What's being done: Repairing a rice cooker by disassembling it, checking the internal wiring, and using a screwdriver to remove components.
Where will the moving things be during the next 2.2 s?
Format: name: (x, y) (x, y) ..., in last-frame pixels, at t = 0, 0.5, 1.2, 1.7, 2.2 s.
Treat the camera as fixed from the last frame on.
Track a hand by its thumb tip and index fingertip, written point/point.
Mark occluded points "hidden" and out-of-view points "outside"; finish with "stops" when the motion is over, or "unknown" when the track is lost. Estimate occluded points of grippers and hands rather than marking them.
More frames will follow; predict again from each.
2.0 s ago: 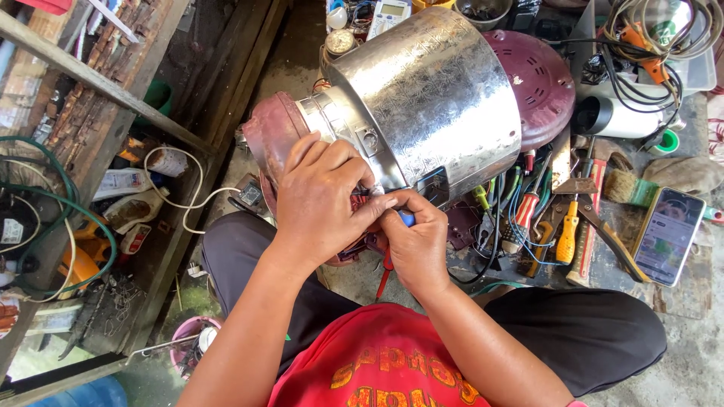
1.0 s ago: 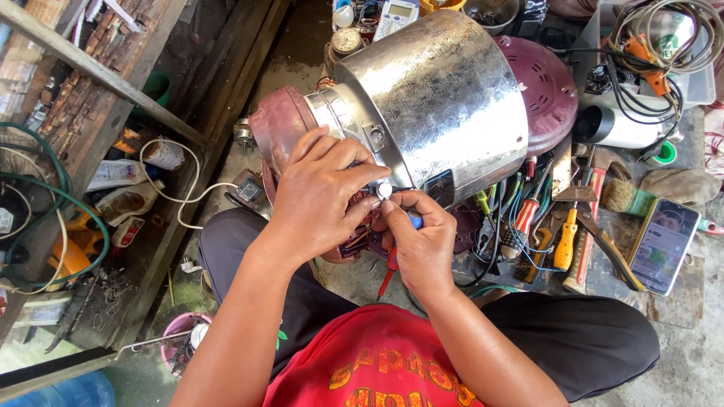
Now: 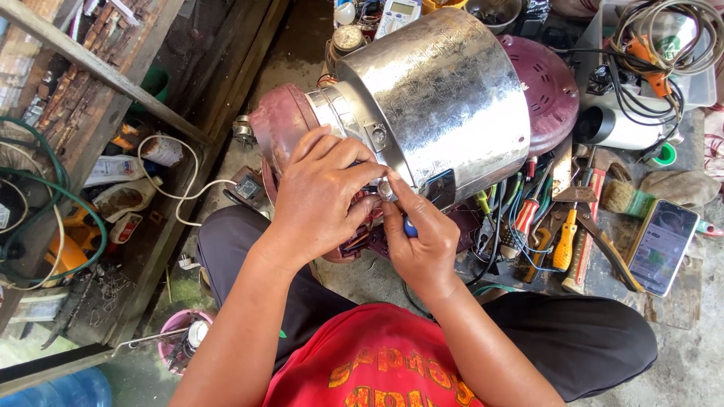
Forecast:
right hand: (387, 202)/(390, 174) (386, 204)/(391, 203) (383, 213)/(380, 206) (385, 213)/(381, 204) (383, 214)/(377, 195)

